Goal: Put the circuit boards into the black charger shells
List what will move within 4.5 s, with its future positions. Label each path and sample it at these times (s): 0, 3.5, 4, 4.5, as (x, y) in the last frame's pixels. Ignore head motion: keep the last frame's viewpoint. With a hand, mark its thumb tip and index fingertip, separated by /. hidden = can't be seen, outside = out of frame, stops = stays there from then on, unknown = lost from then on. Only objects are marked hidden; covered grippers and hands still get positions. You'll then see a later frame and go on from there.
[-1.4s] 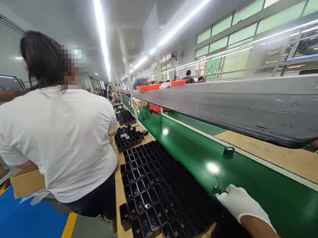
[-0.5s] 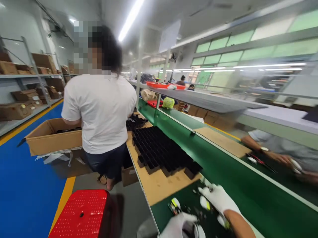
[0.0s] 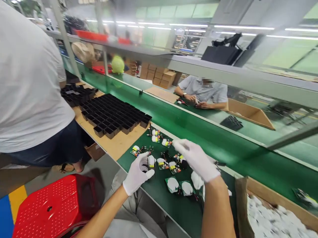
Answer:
green circuit board with white pad and black plug cover: (151, 161) hidden (150, 195) (150, 196)
black charger shell: (145, 165) (143, 196) (143, 196) (144, 194)
left hand: (154, 174)/(150, 155) (146, 228)/(146, 178) (148, 228)/(148, 178) (153, 230)/(149, 175)

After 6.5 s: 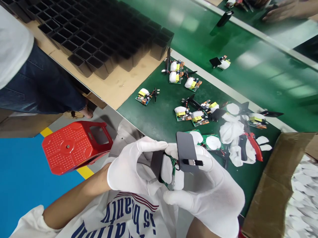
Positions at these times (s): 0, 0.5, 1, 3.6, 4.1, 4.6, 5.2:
green circuit board with white pad and black plug cover: (169, 171) (167, 170) (164, 158) (164, 163) (167, 164) (167, 163) (170, 170)
black charger shell: (158, 165) (158, 164) (155, 154) (157, 162) (159, 162) (155, 159) (156, 167)
left hand: (161, 202)/(165, 142) (167, 202)/(165, 140) (165, 178)/(162, 133) (162, 171)/(168, 145) (165, 178)/(170, 144) (158, 176)/(167, 144) (154, 174)/(177, 153)
right hand: (156, 192)/(169, 161) (146, 190)/(163, 149) (149, 169)/(164, 142) (176, 148)/(167, 140) (166, 164)/(175, 150) (159, 169)/(170, 149) (161, 177)/(174, 157)

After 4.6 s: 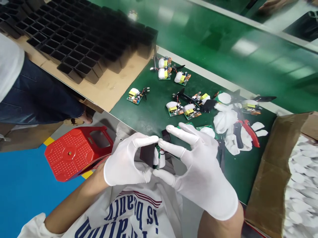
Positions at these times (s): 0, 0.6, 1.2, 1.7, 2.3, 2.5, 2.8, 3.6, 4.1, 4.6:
green circuit board with white pad and black plug cover: (160, 157) (162, 163) (165, 168) (167, 162) (166, 155) (165, 161) (165, 167) (180, 183) (168, 176) (164, 175)
black charger shell: (149, 155) (149, 162) (154, 166) (157, 163) (155, 156) (154, 162) (151, 167) (159, 167) (154, 169) (152, 168)
left hand: (154, 171)/(157, 139) (150, 170)/(166, 145) (160, 185)/(166, 155) (171, 186)/(167, 151) (169, 171)/(167, 145) (168, 180)/(168, 147) (169, 195)/(168, 148) (167, 188)/(166, 148) (165, 191)/(166, 148) (165, 193)/(165, 148)
right hand: (153, 163)/(160, 143) (155, 171)/(164, 150) (162, 177)/(171, 152) (163, 166)/(169, 148) (171, 171)/(170, 152) (175, 189)/(167, 143) (164, 191)/(160, 143) (188, 206)/(180, 161) (161, 225)/(171, 156) (153, 215)/(167, 157)

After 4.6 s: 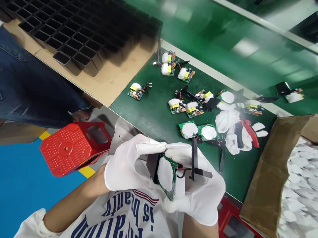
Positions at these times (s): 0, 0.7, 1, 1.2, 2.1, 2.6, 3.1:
green circuit board with white pad and black plug cover: (167, 175) (164, 173) (163, 169) (163, 167) (162, 143) (159, 117) (163, 120)
black charger shell: (154, 167) (154, 167) (153, 164) (154, 163) (157, 143) (153, 120) (157, 124)
left hand: (166, 192)/(168, 147) (165, 192)/(168, 146) (166, 188)/(167, 145) (167, 184)/(168, 145) (172, 157)/(163, 128) (157, 118)/(157, 108) (157, 118)/(157, 113)
right hand: (156, 217)/(171, 156) (149, 202)/(168, 154) (148, 194)/(164, 151) (150, 186)/(162, 148) (165, 148)/(174, 136) (160, 127)/(162, 113) (160, 127)/(160, 116)

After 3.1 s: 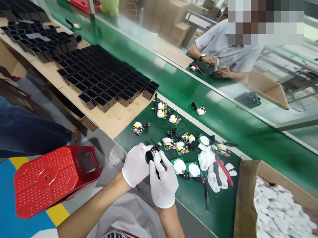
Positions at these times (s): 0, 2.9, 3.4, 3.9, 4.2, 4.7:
green circuit board with white pad and black plug cover: (156, 155) hidden hidden (152, 149) (154, 150) (154, 150)
left hand: (151, 152)/(151, 148) (151, 122)/(148, 115) (134, 132)/(128, 123) (122, 163)/(120, 157) (125, 167)/(123, 160) (124, 170)/(124, 164)

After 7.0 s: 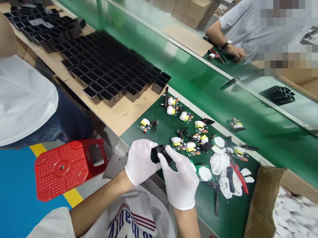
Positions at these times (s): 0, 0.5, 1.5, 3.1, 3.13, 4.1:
black charger shell: (158, 155) (157, 154) (157, 155) (161, 160) (162, 161) hidden
left hand: (158, 153)/(156, 146) (157, 151)/(156, 145) (155, 152)/(156, 145) (155, 156)/(166, 151) (155, 156)/(166, 150) (154, 157)/(156, 144)
right hand: (163, 153)/(166, 146) (160, 151)/(162, 150) (159, 154)/(158, 151) (163, 159)/(164, 154) (163, 159)/(163, 154) unknown

